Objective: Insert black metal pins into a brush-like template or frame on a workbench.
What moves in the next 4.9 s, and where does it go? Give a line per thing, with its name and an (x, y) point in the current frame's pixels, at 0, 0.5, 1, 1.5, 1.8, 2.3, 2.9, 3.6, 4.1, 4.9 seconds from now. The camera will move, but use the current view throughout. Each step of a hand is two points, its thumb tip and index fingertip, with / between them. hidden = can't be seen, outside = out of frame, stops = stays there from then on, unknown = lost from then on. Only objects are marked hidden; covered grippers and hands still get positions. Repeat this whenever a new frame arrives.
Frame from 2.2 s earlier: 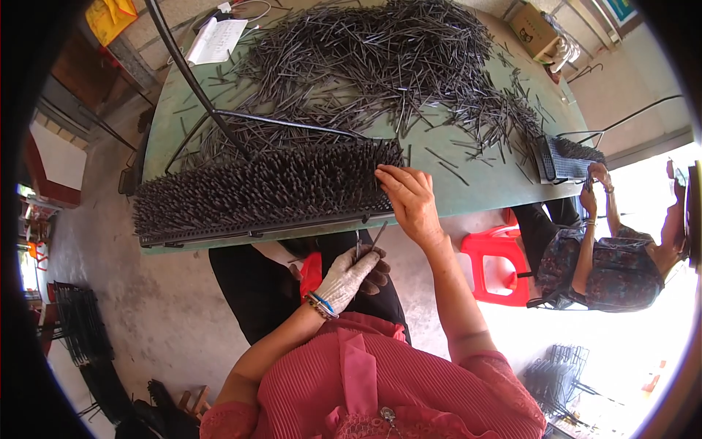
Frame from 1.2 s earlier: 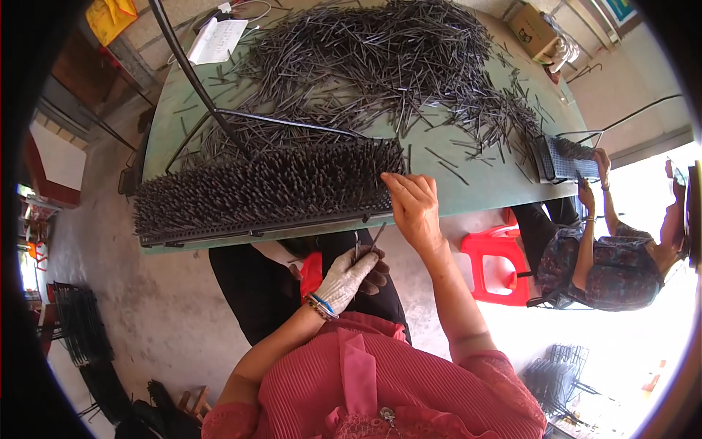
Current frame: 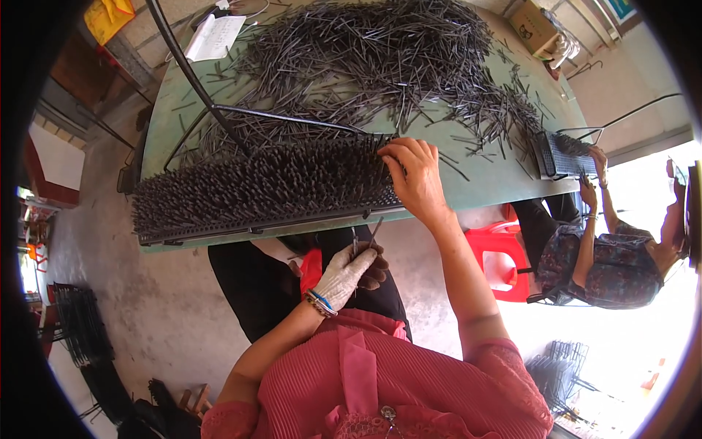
small bunch of black pins: (359, 241) (357, 242) (356, 243) (373, 255) (366, 248) (364, 253) (369, 248) (372, 245) (371, 245) (375, 229)
left hand: (372, 251)/(380, 254) (370, 247)/(379, 248) (366, 246)/(377, 247) (389, 259)/(397, 265) (378, 253)/(387, 250) (370, 258)/(385, 251) (376, 248)/(389, 257) (376, 256)/(387, 257) (375, 254)/(387, 256) (381, 238)/(391, 235)
right hand: (389, 160)/(384, 155) (390, 175)/(387, 168) (386, 181)/(381, 170) (381, 231)/(373, 229) (426, 176)/(423, 173) (417, 164)/(419, 159) (403, 176)/(404, 168) (401, 175)/(400, 166) (403, 173)/(402, 170) (417, 165)/(417, 152)

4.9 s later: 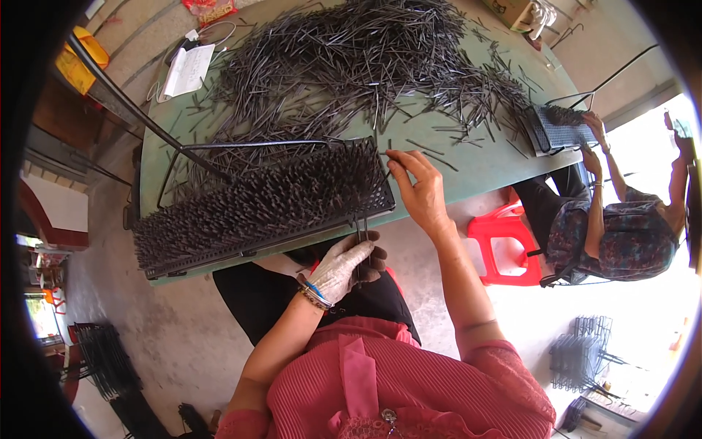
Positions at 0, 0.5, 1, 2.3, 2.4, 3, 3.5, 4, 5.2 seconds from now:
right hand: (393, 165)/(392, 152) (385, 176)/(386, 162) (369, 221)/(372, 211) (373, 177)/(376, 163) (372, 178)/(375, 165) (363, 194)/(362, 177) (368, 192)/(368, 182) (358, 232)/(359, 218) (333, 212)/(328, 196)

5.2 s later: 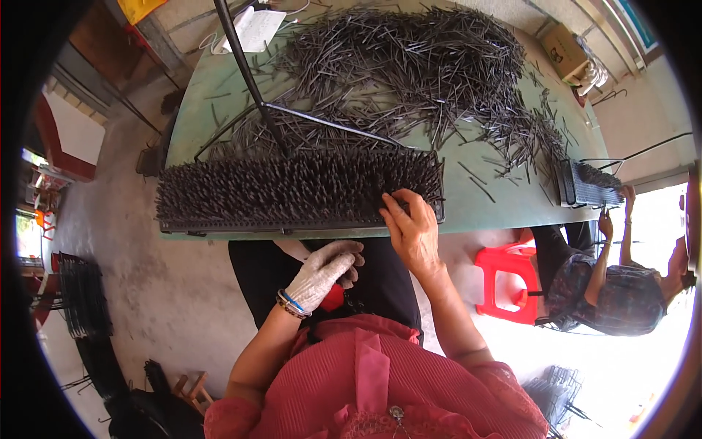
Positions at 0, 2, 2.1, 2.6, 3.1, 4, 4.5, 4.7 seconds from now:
left hand: (349, 258)/(359, 250) (370, 97)/(383, 75) (375, 106)/(374, 63) (359, 92)/(354, 81) (364, 114)/(355, 87) (368, 131)/(366, 116) (371, 67)/(368, 58) (371, 69)/(356, 55)
right hand: (385, 213)/(387, 197) (467, 189)/(468, 184) stops

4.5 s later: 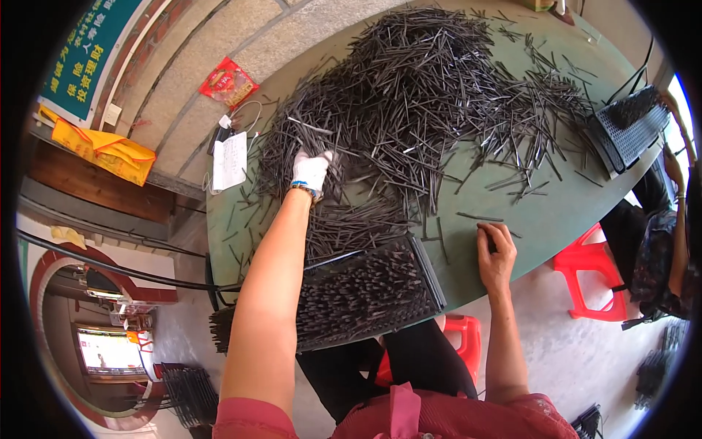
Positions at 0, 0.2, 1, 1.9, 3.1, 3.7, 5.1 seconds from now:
large bunch of black pins: (314, 145) (320, 148) (336, 153) (326, 133) (369, 263) (392, 372) (393, 360)
left hand: (330, 152)/(323, 142) (337, 147)/(318, 141) (324, 134)/(327, 140) (328, 116)/(332, 118) (395, 267)/(397, 257) (407, 381)/(416, 373) (402, 374)/(412, 352)
right hand: (483, 232)/(482, 226) (483, 232)/(482, 227) (484, 235)/(483, 229) (474, 239)/(472, 233) (420, 257)/(395, 239) (412, 345)/(412, 340) (399, 301)/(394, 293)

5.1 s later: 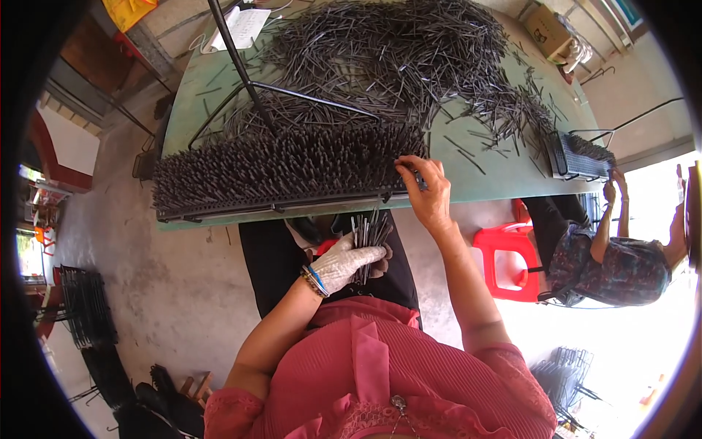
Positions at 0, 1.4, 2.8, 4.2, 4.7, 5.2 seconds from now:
left hand: (380, 251)/(387, 234) (380, 249)/(389, 234) (374, 247)/(381, 235) (372, 247)/(382, 237) (377, 239)/(385, 233) (373, 238)/(382, 234)
right hand: (401, 170)/(403, 159) (397, 192)/(392, 196) (399, 171)/(405, 167) (394, 178)/(398, 173) (396, 174)/(406, 150) (398, 174)/(402, 153)

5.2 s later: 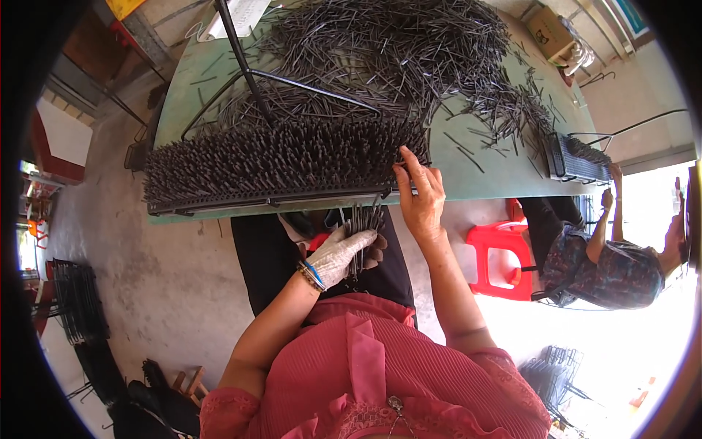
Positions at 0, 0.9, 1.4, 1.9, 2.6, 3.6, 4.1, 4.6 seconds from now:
large bunch of black pins: (361, 228) (363, 224) (362, 221) (362, 215) (359, 224) (358, 228) (358, 226) (374, 219)
left hand: (370, 235)/(379, 231) (377, 230)/(383, 231) (377, 225)/(381, 222) (375, 220)/(379, 216) (372, 231)/(379, 231) (372, 237)/(381, 234) (371, 233)/(381, 232) (387, 230)/(398, 221)
right hand: (398, 170)/(403, 149) (382, 209)/(384, 202) (429, 169)/(425, 163) (424, 159)/(422, 151) (421, 160)/(420, 151) (404, 175)/(403, 162) (407, 180)/(409, 165) (450, 185)/(453, 173)

